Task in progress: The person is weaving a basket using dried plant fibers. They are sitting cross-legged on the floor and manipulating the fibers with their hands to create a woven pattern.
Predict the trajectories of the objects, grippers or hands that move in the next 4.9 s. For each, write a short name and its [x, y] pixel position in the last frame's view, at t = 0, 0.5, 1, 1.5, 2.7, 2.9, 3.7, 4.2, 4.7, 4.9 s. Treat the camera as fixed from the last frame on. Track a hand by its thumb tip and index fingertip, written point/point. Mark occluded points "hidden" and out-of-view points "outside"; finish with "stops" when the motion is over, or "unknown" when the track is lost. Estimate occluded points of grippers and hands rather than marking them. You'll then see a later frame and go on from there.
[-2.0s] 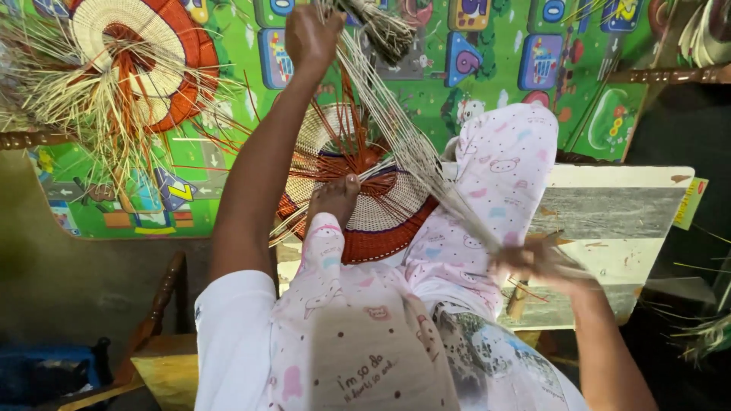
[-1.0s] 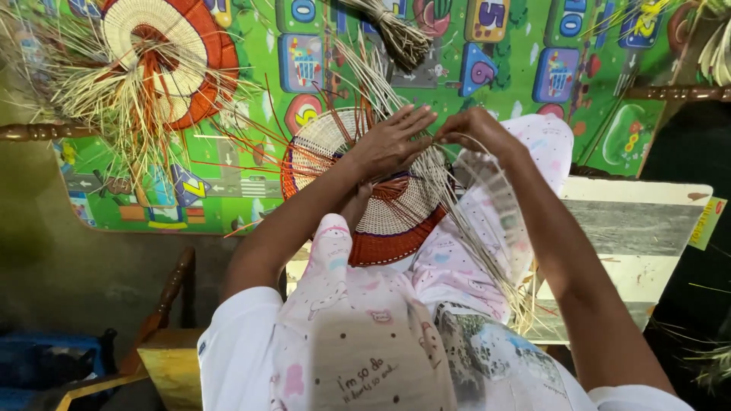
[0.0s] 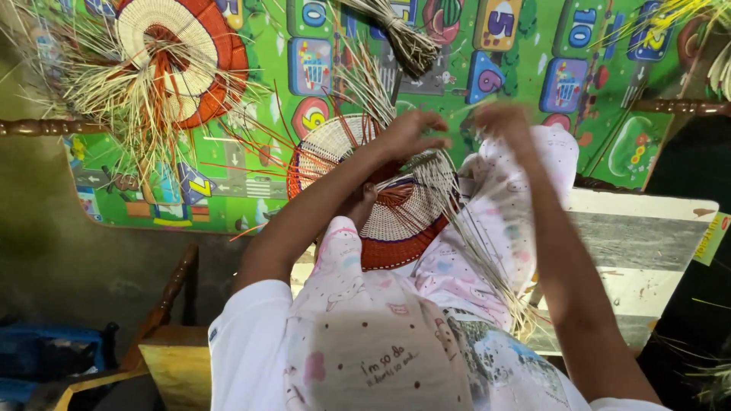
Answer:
bunch of long pale weaving fibers: [432, 177] [434, 176] [433, 175] [432, 176] [424, 168] [424, 171] [426, 157] [415, 135] [407, 112] [410, 119]
left hand: [444, 140]/[441, 139] [438, 144]/[430, 143] [446, 139]/[443, 141] [434, 150]/[429, 151] [325, 226]/[320, 228] [323, 254]/[313, 255] [380, 65]/[347, 44] [407, 162]/[409, 169] stops
right hand: [471, 135]/[468, 132] [424, 170]/[431, 150] [559, 78]/[537, 74] [432, 167]/[436, 154] [443, 155]/[438, 147] [442, 158]/[436, 148] [433, 150]/[434, 142] [513, 100]/[494, 93] [412, 154]/[418, 146] [420, 163]/[425, 158]

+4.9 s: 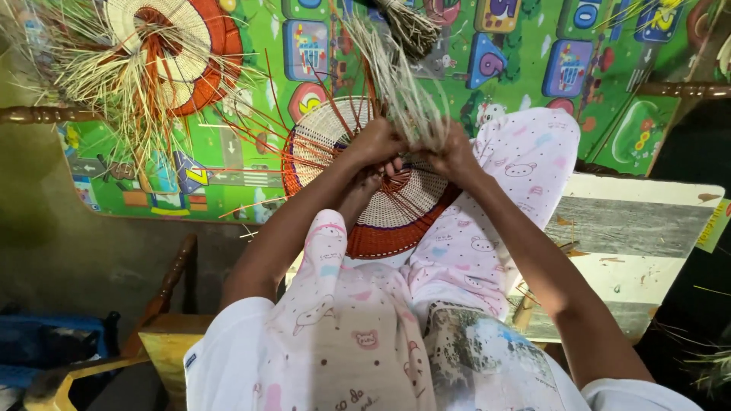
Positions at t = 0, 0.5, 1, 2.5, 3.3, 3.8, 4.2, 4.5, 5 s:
left hand: [406, 149]/[406, 156] [407, 147]/[402, 152] [412, 143]/[411, 140] [418, 152]/[415, 140] [418, 150]/[412, 142] [415, 149]/[407, 142] stops
right hand: [416, 147]/[422, 142] [420, 151]/[429, 138] [415, 147]/[421, 140] [409, 129]/[418, 124] [426, 144]/[436, 141] [424, 147]/[430, 143] [417, 126]/[425, 120] [429, 143]/[435, 139] [430, 142]/[435, 140]

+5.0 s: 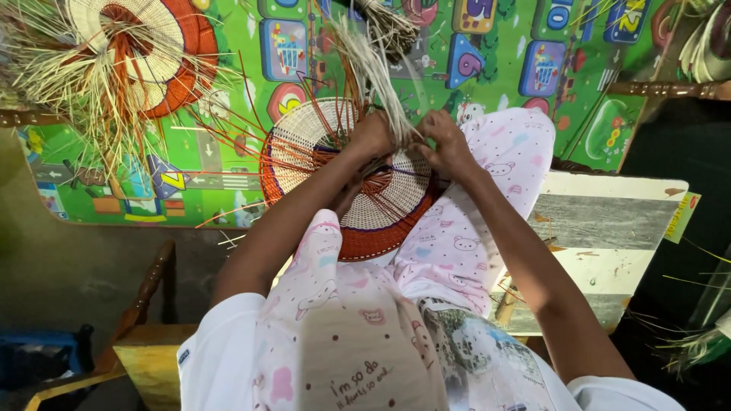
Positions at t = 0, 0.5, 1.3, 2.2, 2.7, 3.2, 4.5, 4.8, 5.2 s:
bunch of long pale weaving fibers: [386, 91] [385, 89] [390, 91] [388, 93] [403, 92] [400, 136] [410, 160] stops
left hand: [399, 151]/[388, 144] [396, 141]/[387, 137] [402, 137]/[389, 135] [392, 136]/[387, 135] [357, 66]/[362, 68] [296, 2]/[287, 7] [409, 128]/[402, 127] [420, 115]/[415, 119] [419, 112]/[416, 112]
right hand: [413, 142]/[417, 140] [411, 143]/[418, 140] [416, 127]/[419, 128] [417, 131]/[413, 120] [446, 145]/[462, 155] [503, 320]/[492, 319] [429, 100]/[418, 99] [433, 125]/[426, 111] [476, 94]/[462, 96]

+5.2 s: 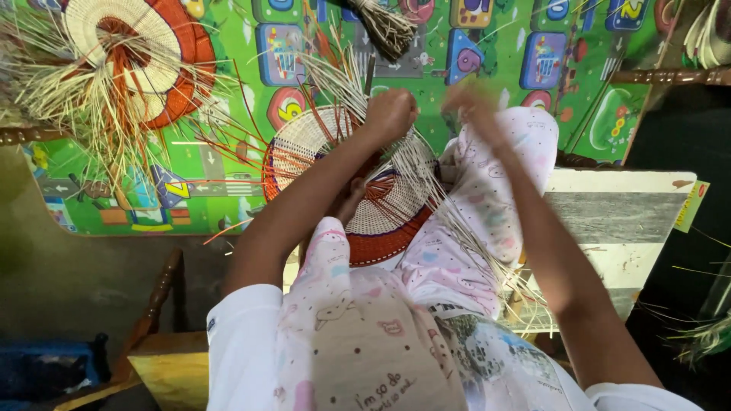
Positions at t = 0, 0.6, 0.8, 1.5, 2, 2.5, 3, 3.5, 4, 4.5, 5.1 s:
bunch of long pale weaving fibers: [411, 162] [409, 165] [409, 163] [410, 162] [409, 166] [400, 161] [396, 161] [386, 150] [394, 160] [393, 159] [396, 152]
left hand: [415, 117]/[412, 117] [415, 121]/[413, 116] [414, 118]/[415, 123] [413, 128]/[413, 121] [407, 133]/[400, 134] [354, 187]/[344, 184] [281, 194]/[285, 193] [321, 128]/[333, 106] [380, 169]/[373, 169] [364, 203]/[366, 204] [280, 222]/[283, 221]
right hand: [470, 99]/[457, 102] [429, 117]/[427, 111] [524, 41]/[506, 34] [452, 79]/[451, 81] [416, 142]/[406, 131] [405, 145]/[405, 144] [385, 150]/[374, 135] [380, 159]/[375, 161] [384, 161]/[380, 158] [378, 152]/[380, 150] [371, 189]/[367, 186]

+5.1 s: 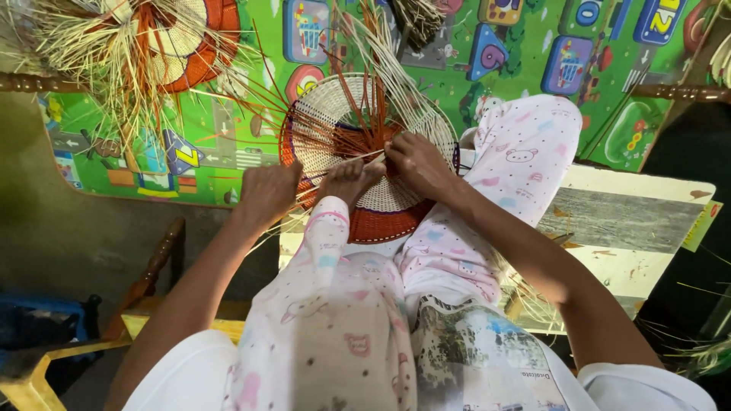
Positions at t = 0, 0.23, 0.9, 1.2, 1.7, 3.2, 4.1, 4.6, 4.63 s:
bunch of long pale weaving fibers: [420, 120] [420, 118] [428, 126] [424, 120] [419, 113] [412, 74] stops
left hand: [295, 181]/[297, 181] [314, 218]/[307, 218] [417, 85]/[411, 99] outside/[367, 6] [400, 121]/[403, 127] [413, 127]/[408, 124] [409, 120]/[399, 127] [419, 117]/[410, 118] [419, 114]/[410, 115]
right hand: [391, 156]/[386, 154] [390, 154]/[389, 155] [430, 123]/[428, 114] [434, 98]/[433, 100] [422, 133]/[418, 117] [417, 100]/[423, 95] [419, 110]/[425, 103] stops

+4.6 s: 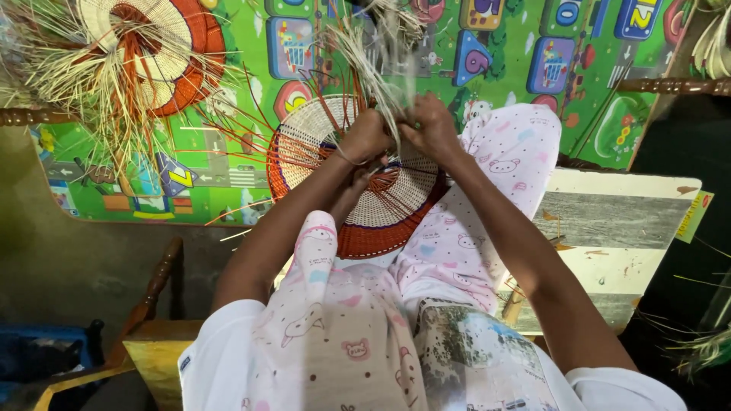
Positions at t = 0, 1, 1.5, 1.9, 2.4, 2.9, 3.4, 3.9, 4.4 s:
right hand: [399, 124]/[403, 120] [404, 136]/[406, 128] [401, 119]/[404, 115] [409, 131]/[412, 126] [422, 123]/[421, 122] [418, 135]/[416, 131] [413, 134]/[414, 135] [409, 100]/[410, 98] [409, 105]/[418, 105]

